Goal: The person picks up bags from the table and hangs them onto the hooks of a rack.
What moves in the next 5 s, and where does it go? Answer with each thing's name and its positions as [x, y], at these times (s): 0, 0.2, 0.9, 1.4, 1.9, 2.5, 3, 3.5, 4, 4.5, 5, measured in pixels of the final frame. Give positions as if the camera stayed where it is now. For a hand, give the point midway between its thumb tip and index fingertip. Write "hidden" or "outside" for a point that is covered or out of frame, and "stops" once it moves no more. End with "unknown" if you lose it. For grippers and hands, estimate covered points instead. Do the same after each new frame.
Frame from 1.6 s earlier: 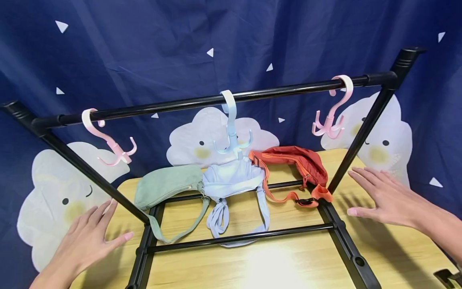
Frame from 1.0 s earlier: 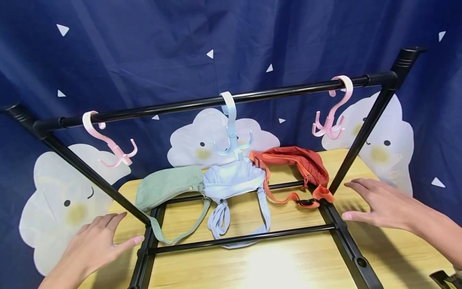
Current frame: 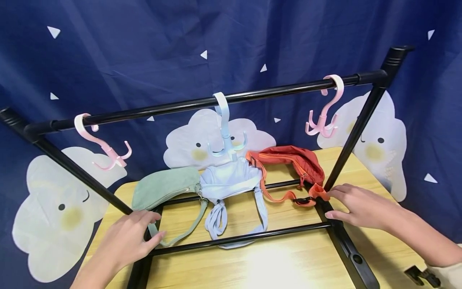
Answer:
left hand: [160, 228] [168, 225] [199, 218] [219, 215] [239, 211] [255, 207] [266, 203] [277, 204] [281, 202] [279, 198] [280, 197]
right hand: [325, 207] [324, 207] [313, 207] [308, 208] [305, 207] [301, 207] [299, 207] [299, 207] [301, 207] stops

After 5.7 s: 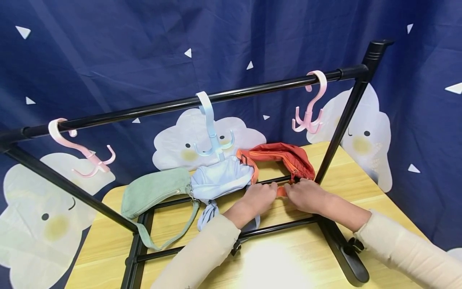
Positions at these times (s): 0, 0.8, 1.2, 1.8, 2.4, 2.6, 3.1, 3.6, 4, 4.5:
red-orange waist bag: [284, 159] [281, 160] [280, 161] [281, 168] [284, 166] [285, 167] [291, 171] [298, 187] [307, 182] [311, 181]
left hand: [271, 193] [268, 176] [267, 172] [267, 163] [273, 157] [275, 154] [280, 146] [286, 138] [289, 134] [290, 124]
right hand: [291, 196] [288, 178] [288, 173] [291, 166] [298, 160] [301, 156] [312, 152] [321, 144] [331, 139] [336, 131]

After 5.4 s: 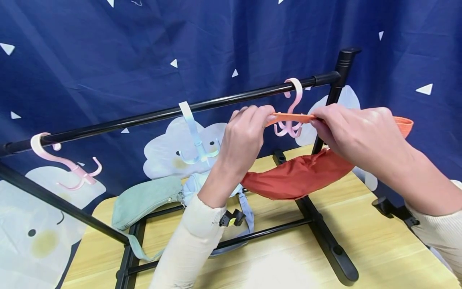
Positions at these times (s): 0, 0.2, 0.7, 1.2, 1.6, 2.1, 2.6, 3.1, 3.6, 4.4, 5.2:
red-orange waist bag: [300, 176] [300, 175] [298, 175] [299, 178] [299, 179] [300, 183] [299, 184] [300, 185] [300, 187] [301, 191] [300, 192]
left hand: [274, 113] [274, 110] [274, 111] [275, 116] [277, 120] [279, 124] [278, 125] [279, 127] [280, 129] [284, 134] [279, 143]
right hand: [316, 119] [316, 117] [314, 118] [314, 120] [315, 124] [318, 126] [317, 130] [315, 133] [314, 133] [320, 131] [324, 134]

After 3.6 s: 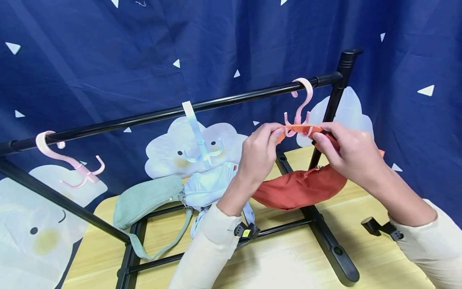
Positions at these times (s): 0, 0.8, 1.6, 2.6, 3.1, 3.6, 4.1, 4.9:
red-orange waist bag: [302, 186] [303, 190] [302, 191] [295, 191] [290, 189] [282, 187] stops
left hand: [282, 129] [286, 134] [280, 143] [264, 150] [253, 155] [240, 164] [228, 172] [211, 186]
right hand: [315, 133] [322, 131] [326, 134] [319, 141] [309, 149] [289, 164] [275, 174] [257, 188]

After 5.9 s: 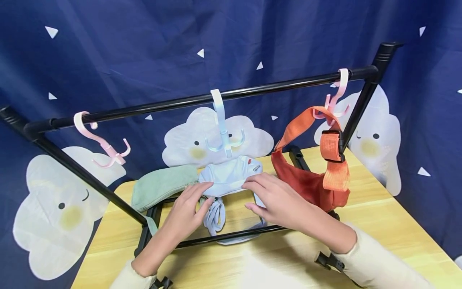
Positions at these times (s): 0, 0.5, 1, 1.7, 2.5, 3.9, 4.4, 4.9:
left hand: [211, 192] [203, 199] [195, 205] [184, 214] [179, 224] [175, 240] [174, 240] [170, 236]
right hand: [243, 198] [227, 204] [213, 208] [198, 217] [191, 217] [189, 226] [188, 225] [184, 226]

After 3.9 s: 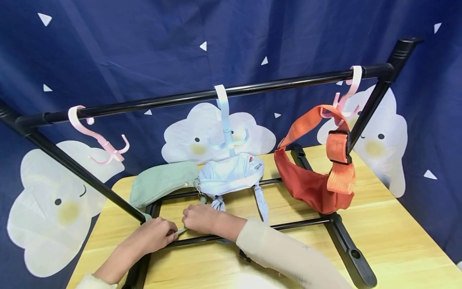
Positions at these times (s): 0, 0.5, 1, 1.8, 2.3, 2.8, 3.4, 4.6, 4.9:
green shoulder bag: [162, 181] [162, 180] [163, 180] [162, 181] [161, 181] [161, 180] [160, 182] [153, 189] [148, 188]
left hand: [174, 239] [173, 239] [169, 234] [167, 222] [163, 214] [158, 210] [154, 198] [131, 194] [121, 190]
right hand: [188, 224] [188, 224] [183, 224] [180, 214] [177, 205] [176, 198] [175, 190] [163, 182] [156, 178]

